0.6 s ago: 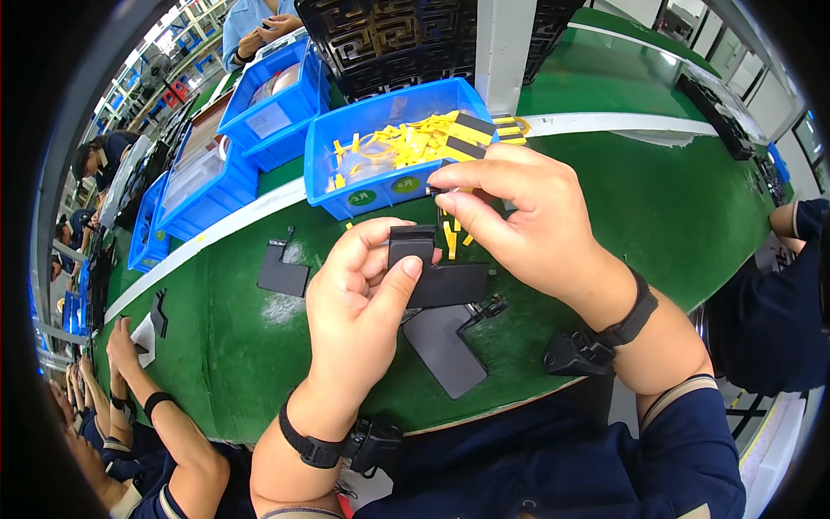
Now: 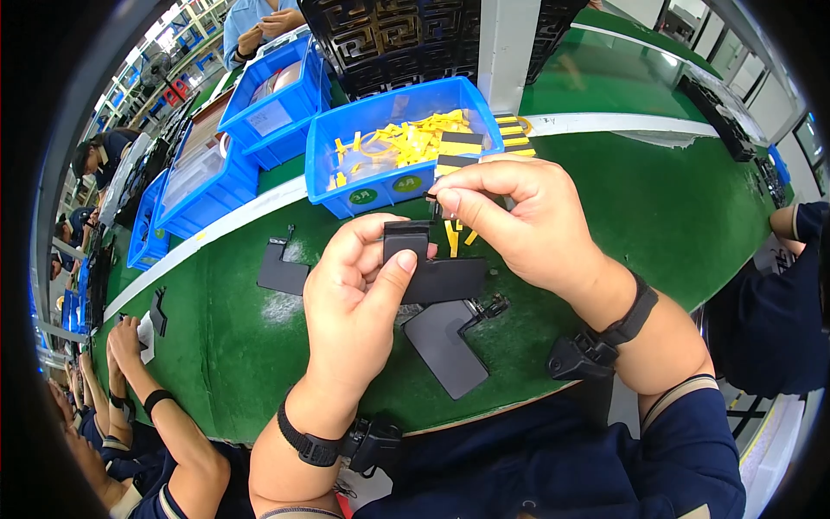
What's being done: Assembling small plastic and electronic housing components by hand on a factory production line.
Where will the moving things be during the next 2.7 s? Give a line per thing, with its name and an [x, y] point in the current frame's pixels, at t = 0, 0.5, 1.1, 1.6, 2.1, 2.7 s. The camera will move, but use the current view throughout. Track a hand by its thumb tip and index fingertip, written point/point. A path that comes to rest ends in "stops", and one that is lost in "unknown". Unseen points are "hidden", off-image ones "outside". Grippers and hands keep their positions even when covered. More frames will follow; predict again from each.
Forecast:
black L-shaped plastic housing: [432, 274] [341, 257] [278, 269] stops
black L-shaped plastic housing: [445, 345] [445, 345] [445, 345] [445, 345] [449, 312] [447, 309]
clear sheet of black and yellow adhesive strips: [458, 154] [453, 170] [436, 213] [446, 199] [442, 221] [445, 239]
left hand: [410, 254]/[407, 222] [319, 227]/[318, 202] [407, 253]/[391, 217] [396, 297]/[386, 255] [440, 279]/[429, 256] [429, 263]/[420, 241]
right hand: [446, 199]/[439, 191] [451, 193]/[439, 144] [431, 238]/[426, 145] [439, 214]/[434, 194] [441, 228]/[435, 214] [445, 239]/[437, 226]

